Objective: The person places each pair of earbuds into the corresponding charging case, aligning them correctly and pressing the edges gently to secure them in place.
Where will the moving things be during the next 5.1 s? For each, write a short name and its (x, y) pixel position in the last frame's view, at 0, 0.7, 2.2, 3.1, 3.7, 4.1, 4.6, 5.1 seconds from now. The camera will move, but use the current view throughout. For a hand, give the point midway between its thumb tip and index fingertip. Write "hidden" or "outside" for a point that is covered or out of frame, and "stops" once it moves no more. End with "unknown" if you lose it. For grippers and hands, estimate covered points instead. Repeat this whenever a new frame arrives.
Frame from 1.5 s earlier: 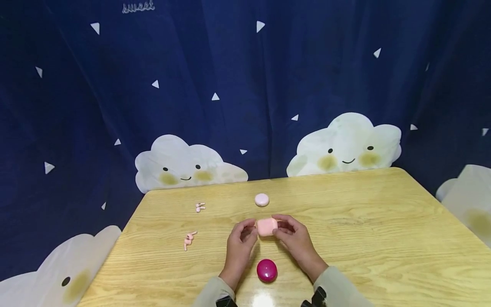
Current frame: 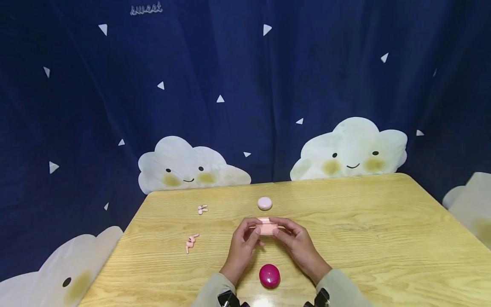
left hand: (263, 225) (263, 222) (262, 221) (201, 227) (190, 242) (191, 245) (191, 243) (199, 240)

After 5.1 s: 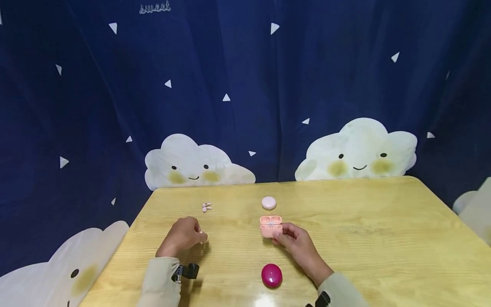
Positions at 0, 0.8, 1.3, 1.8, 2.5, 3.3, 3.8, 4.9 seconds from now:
peach-pink earbud: hidden (243, 215) (254, 214) (257, 215) (261, 217) (263, 221) (265, 224) (266, 224)
left hand: (202, 237) (244, 218) (256, 215) (260, 216) (263, 219) (265, 223) stops

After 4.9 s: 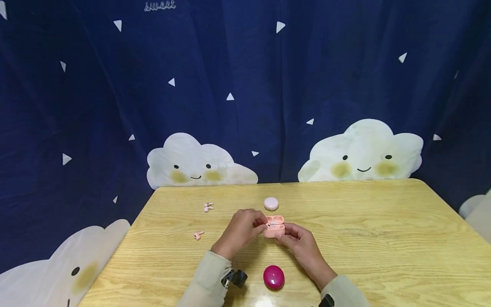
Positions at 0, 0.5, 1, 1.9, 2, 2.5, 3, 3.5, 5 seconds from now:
peach-pink earbud: (198, 235) (198, 235) (198, 235) (198, 235) (198, 235) (202, 233) (202, 234) (202, 234) (255, 203)
left hand: (269, 226) (254, 218) (222, 213) (201, 229) (201, 231) (202, 235) (203, 235) (204, 235) (257, 204)

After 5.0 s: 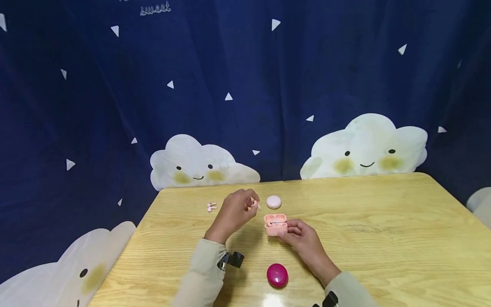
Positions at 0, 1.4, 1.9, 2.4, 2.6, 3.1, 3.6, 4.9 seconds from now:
peach-pink earbud: (255, 203) (270, 213) (274, 216) (278, 220) (281, 221) (281, 223) (282, 224) hidden
left hand: (258, 203) (275, 214) (278, 215) (283, 221) stops

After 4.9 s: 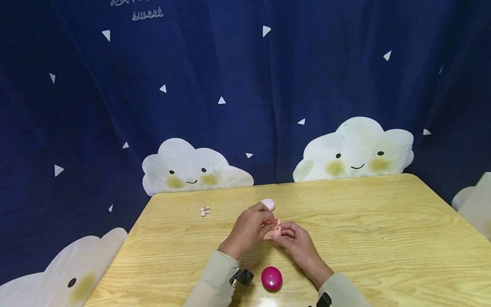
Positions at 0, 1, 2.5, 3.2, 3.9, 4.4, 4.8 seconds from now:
left hand: (278, 225) (261, 227) (265, 234) (264, 230) (261, 225) stops

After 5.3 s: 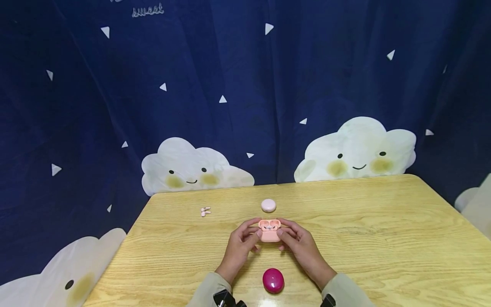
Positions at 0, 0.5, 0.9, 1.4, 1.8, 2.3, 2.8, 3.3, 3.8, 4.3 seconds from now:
left hand: (263, 225) (263, 225) (263, 225) (263, 225) (263, 225) (263, 226) (263, 228) (264, 230) (266, 232) (267, 235)
right hand: (280, 225) (280, 225) (280, 225) (279, 225) (279, 226) (279, 226) (279, 227) (278, 229) (277, 231) (276, 235)

